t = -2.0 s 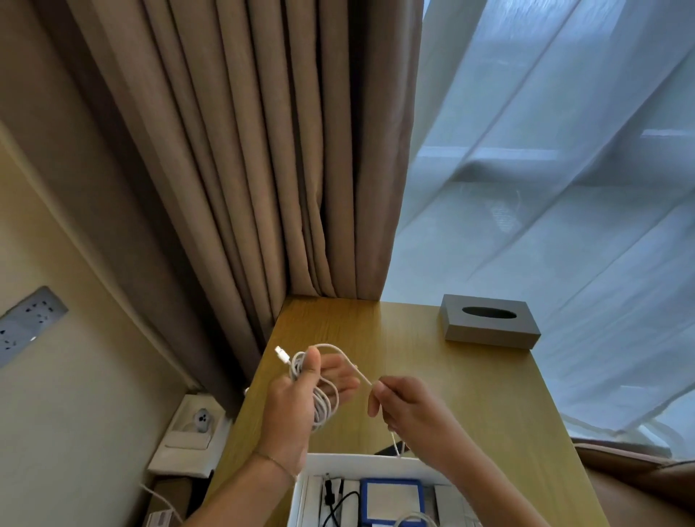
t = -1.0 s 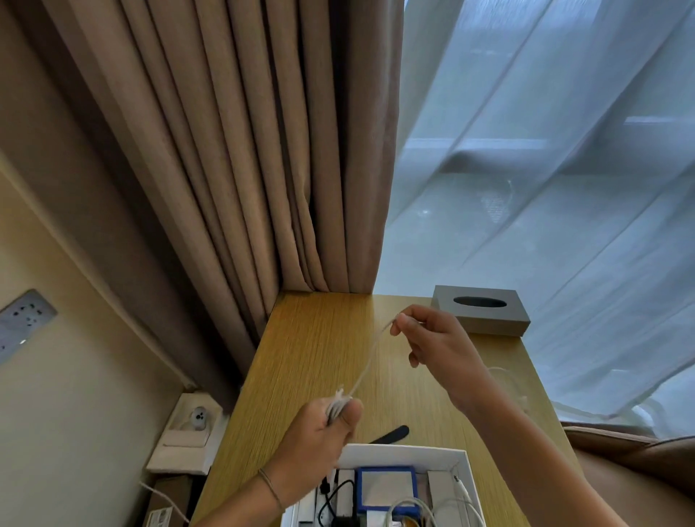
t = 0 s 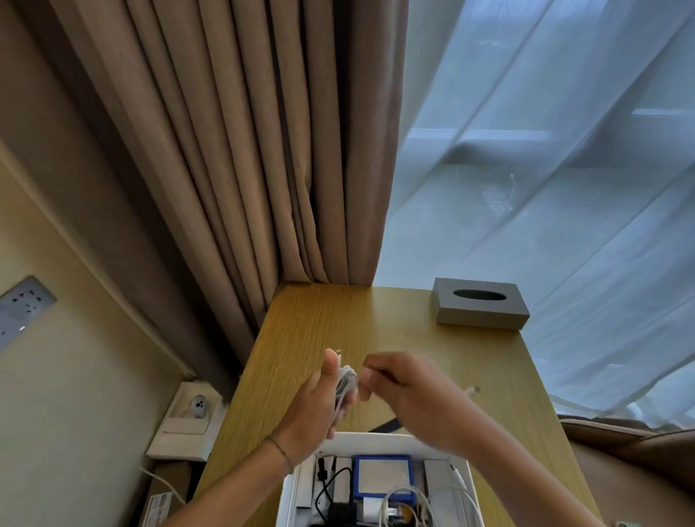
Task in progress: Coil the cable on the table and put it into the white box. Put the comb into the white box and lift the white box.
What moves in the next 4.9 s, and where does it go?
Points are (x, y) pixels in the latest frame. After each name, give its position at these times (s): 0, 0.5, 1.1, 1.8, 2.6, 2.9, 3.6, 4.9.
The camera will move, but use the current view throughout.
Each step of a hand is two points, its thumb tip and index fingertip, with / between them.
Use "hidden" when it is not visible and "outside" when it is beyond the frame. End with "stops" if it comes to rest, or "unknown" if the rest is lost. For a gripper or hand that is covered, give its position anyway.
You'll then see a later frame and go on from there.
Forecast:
white charging cable: (344, 387) (330, 412) (336, 409) outside outside stops
black comb: (387, 427) (387, 427) (387, 427) (387, 427) (387, 427) (387, 427) (361, 427) outside
left hand: (337, 357)/(352, 405) (329, 375)/(359, 390) (350, 398)/(355, 430) outside/(414, 510) (327, 420)/(329, 408) (316, 413)/(323, 427) (313, 412)/(312, 437) (313, 418)/(307, 445)
right hand: (356, 373)/(362, 401) (373, 410)/(371, 426) (403, 456)/(389, 460) (442, 481)/(427, 480) (413, 404)/(400, 405) (387, 398)/(377, 403) (385, 428)/(388, 419) outside

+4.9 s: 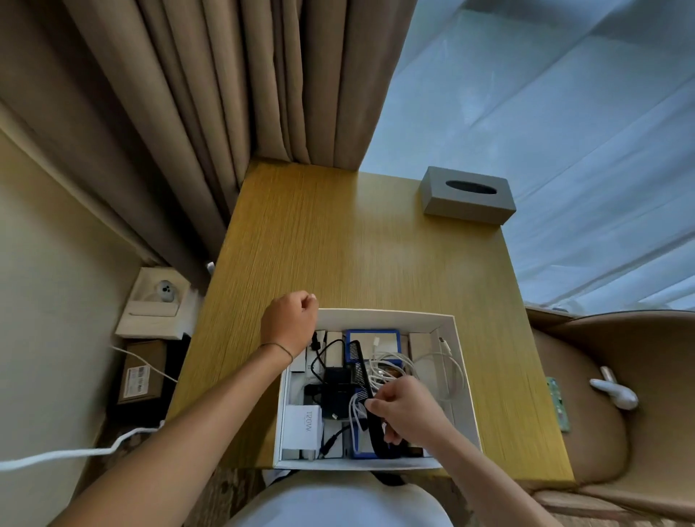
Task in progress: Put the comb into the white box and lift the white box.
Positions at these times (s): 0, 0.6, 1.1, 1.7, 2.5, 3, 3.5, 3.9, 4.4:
white charging cable: (380, 375) (380, 375) (380, 375) (410, 365) (455, 502) outside hidden hidden hidden
black comb: (367, 397) (366, 394) (366, 394) (382, 370) (423, 474) outside hidden hidden hidden
white box: (375, 389) (375, 389) (372, 391) (384, 371) (426, 477) outside hidden hidden hidden
left hand: (309, 296)/(306, 320) (283, 322)/(280, 329) (290, 363)/(278, 395) (305, 334)/(299, 364) (383, 362)/(352, 384) outside unknown
right hand: (367, 400)/(373, 418) (433, 357)/(437, 380) (453, 358)/(470, 386) (467, 348)/(484, 371) outside outside unknown

